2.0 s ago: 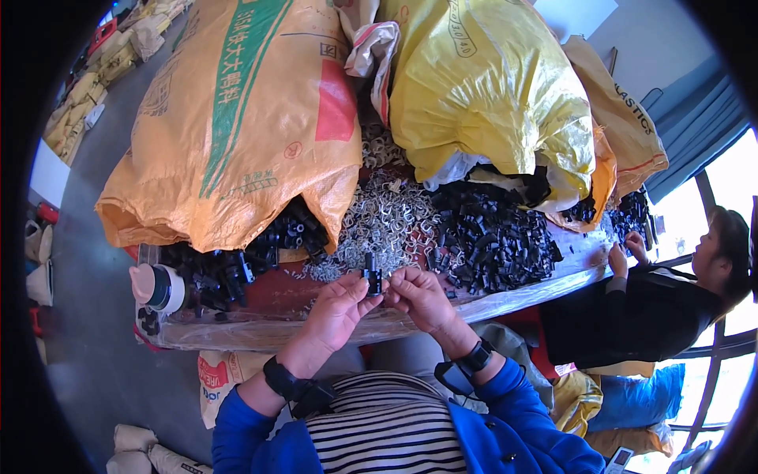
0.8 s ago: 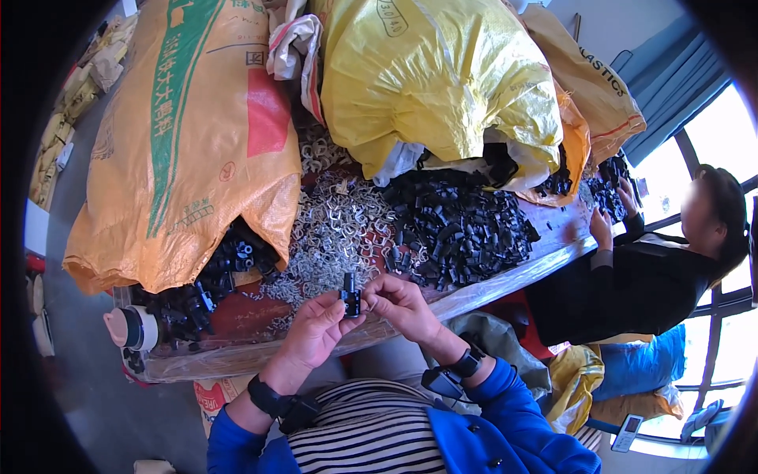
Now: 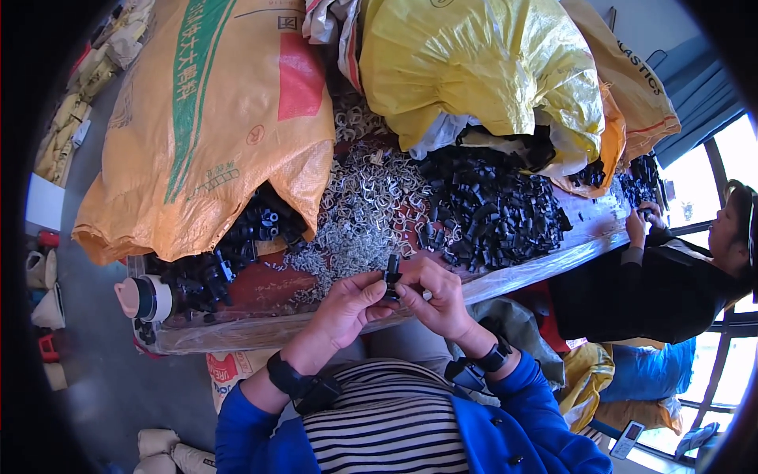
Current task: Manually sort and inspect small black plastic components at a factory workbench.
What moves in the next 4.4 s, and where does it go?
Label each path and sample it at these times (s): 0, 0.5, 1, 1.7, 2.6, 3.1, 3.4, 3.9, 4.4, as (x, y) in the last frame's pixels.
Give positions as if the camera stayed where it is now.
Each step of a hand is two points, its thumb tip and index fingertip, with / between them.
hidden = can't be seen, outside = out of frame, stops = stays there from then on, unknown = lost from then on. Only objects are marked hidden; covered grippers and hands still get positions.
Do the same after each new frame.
black plastic core: (392, 280) (392, 279) (358, 263) (384, 274) (378, 278) (365, 265) (368, 276) (372, 261) (377, 280)
cream plastic clip: hidden hidden hidden (389, 283) (377, 285) (365, 273) (370, 282) (373, 267) (375, 282)
small black plastic button: hidden hidden hidden hidden hidden hidden hidden (413, 257) (392, 282)
left hand: (378, 285)/(391, 277) (381, 289)/(394, 284) (346, 271)/(362, 266) (371, 282)/(384, 273) (369, 282)/(382, 281) (358, 269)/(369, 269) (360, 279)/(370, 276) (363, 266)/(372, 262) (370, 279)/(376, 274)
right hand: (400, 290)/(406, 285) (396, 297)/(406, 291) (380, 173)/(382, 163) (398, 280)/(395, 280) (415, 247)/(422, 233) (426, 221)/(433, 214) (429, 223)/(438, 217) (418, 252)/(410, 247) (402, 281)/(393, 266)

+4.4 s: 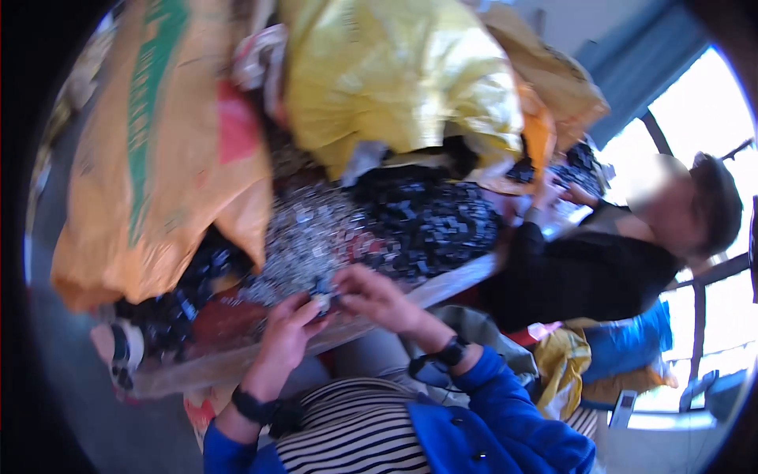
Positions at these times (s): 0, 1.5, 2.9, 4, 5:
black plastic core: (322, 301) (372, 280) (357, 284) (343, 290) hidden
cream plastic clip: (321, 303) (371, 287) (352, 290) (337, 295) hidden
black plastic sleeve: hidden hidden (464, 190) (373, 286) (348, 309)
left hand: (315, 302)/(321, 296) (365, 280)/(374, 283) (352, 287)/(356, 275) (337, 291)/(335, 282) (336, 310)/(337, 300)
right hand: (345, 299)/(334, 286) (429, 204)/(434, 193) (478, 178)/(473, 173) (379, 278)/(368, 282) (347, 292)/(345, 291)

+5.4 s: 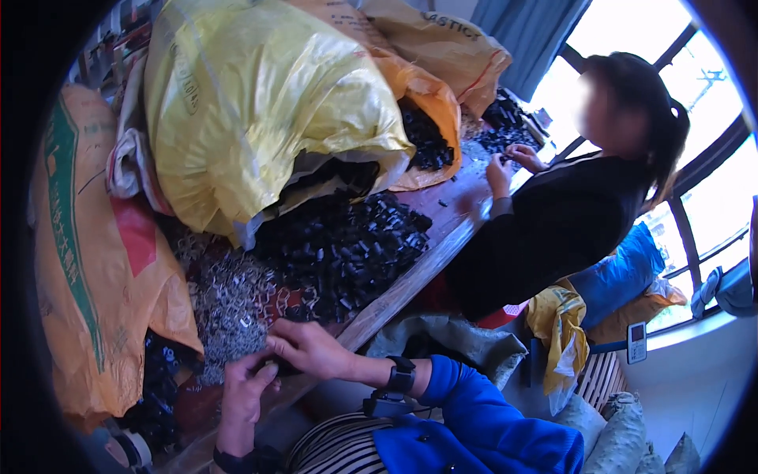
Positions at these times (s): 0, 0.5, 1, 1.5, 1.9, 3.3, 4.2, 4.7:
black plastic sleeve: (282, 364) (291, 361) (290, 356) (291, 352) (298, 362) (258, 392) hidden hidden
left hand: (275, 366)/(275, 350) (277, 358)/(272, 332) (290, 366)/(281, 335) (291, 361)/(281, 329) (291, 365)/(277, 332) (232, 346)/(248, 320) (190, 371)/(176, 348) (188, 376)/(174, 358)
right hand: (271, 341)/(279, 343) (299, 363)/(260, 334) (296, 386)/(262, 337) (294, 370)/(267, 333) (302, 345)/(266, 325) (256, 398)/(250, 391) (360, 335)/(359, 330) (308, 307)/(303, 302)

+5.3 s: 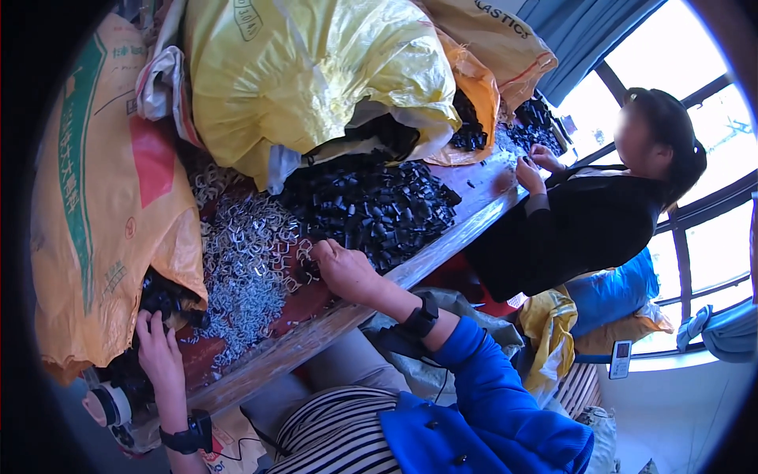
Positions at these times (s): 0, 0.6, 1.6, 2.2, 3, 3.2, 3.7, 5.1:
black plastic core: hidden hidden (234, 344) (254, 343) (243, 342) (239, 341) (233, 337) (266, 340)
left hand: (168, 331)/(156, 314) (172, 343)/(160, 321) (222, 342)/(230, 325) (249, 335)/(255, 322) (260, 338)/(255, 332) (256, 336)/(251, 330) (251, 332)/(252, 330) (268, 341)/(278, 327)
right hand: (325, 266)/(323, 255) (300, 295)/(296, 288) (265, 342)/(257, 341) (263, 341)/(257, 338) (261, 326)/(250, 311) (260, 326)/(248, 313) (258, 336)/(260, 328) (280, 349)/(276, 346)

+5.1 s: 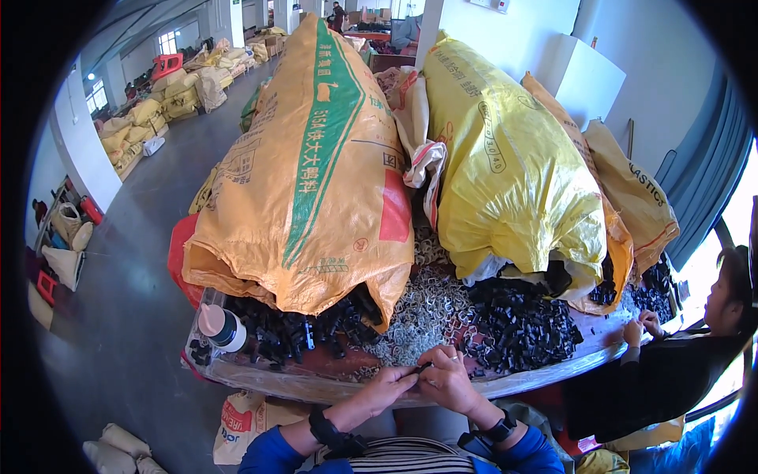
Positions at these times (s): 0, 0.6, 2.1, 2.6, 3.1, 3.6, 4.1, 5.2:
black plastic core: (415, 372) (403, 351) (410, 350) (417, 351) (416, 348) (422, 356) (421, 361) (383, 338)
silver metal clip: hidden hidden (444, 333) (427, 361) (425, 358) (427, 361) hidden hidden
left hand: (415, 374)/(425, 370) (393, 350)/(403, 351) (398, 349)/(409, 350) (406, 351)/(416, 350) (406, 351)/(417, 350) (410, 360)/(420, 356) (415, 366)/(424, 364) (375, 342)/(385, 340)
right hand: (424, 382)/(424, 379) (445, 336)/(445, 328) (451, 332)/(453, 333) (429, 354)/(430, 359) (431, 360)/(432, 361) (431, 363)/(433, 359) (431, 371)/(430, 364) (429, 268)/(430, 259)

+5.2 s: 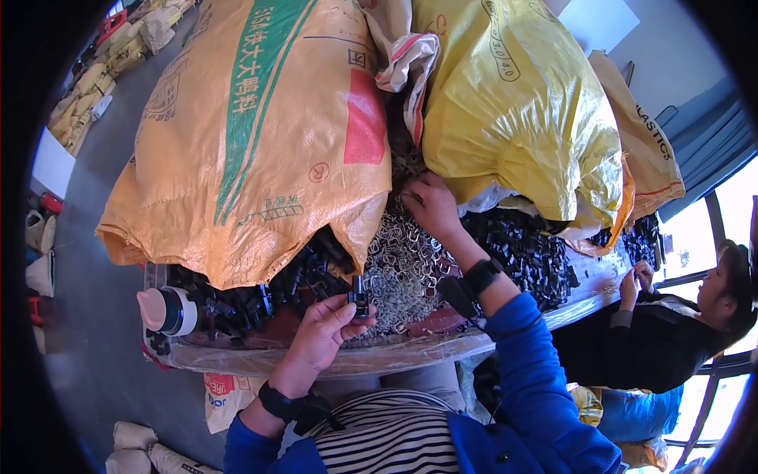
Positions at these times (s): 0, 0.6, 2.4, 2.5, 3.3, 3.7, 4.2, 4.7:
black plastic core: (359, 297) (416, 313) (414, 318) (415, 319) (422, 324) (435, 335) (412, 312) (403, 312)
cream plastic clip: hidden (437, 299) (413, 323) (414, 324) (419, 327) (430, 336) (410, 316) (402, 318)
small black plastic button: hidden hidden (463, 282) (462, 284) (428, 326) hidden hidden hidden
left hand: (349, 305)/(361, 298) (408, 321)/(418, 315) (406, 322)/(414, 319) (407, 323)/(415, 319) (415, 331)/(420, 321) (423, 335)/(433, 332) (404, 310)/(415, 313) (393, 314)/(398, 301)
right hand: (410, 197)/(411, 186) (441, 303)/(439, 301) (472, 278)/(467, 274) (470, 281)/(464, 278) (427, 338)/(429, 318) (431, 345)/(439, 325) (509, 190)/(515, 176) (506, 186)/(508, 173)

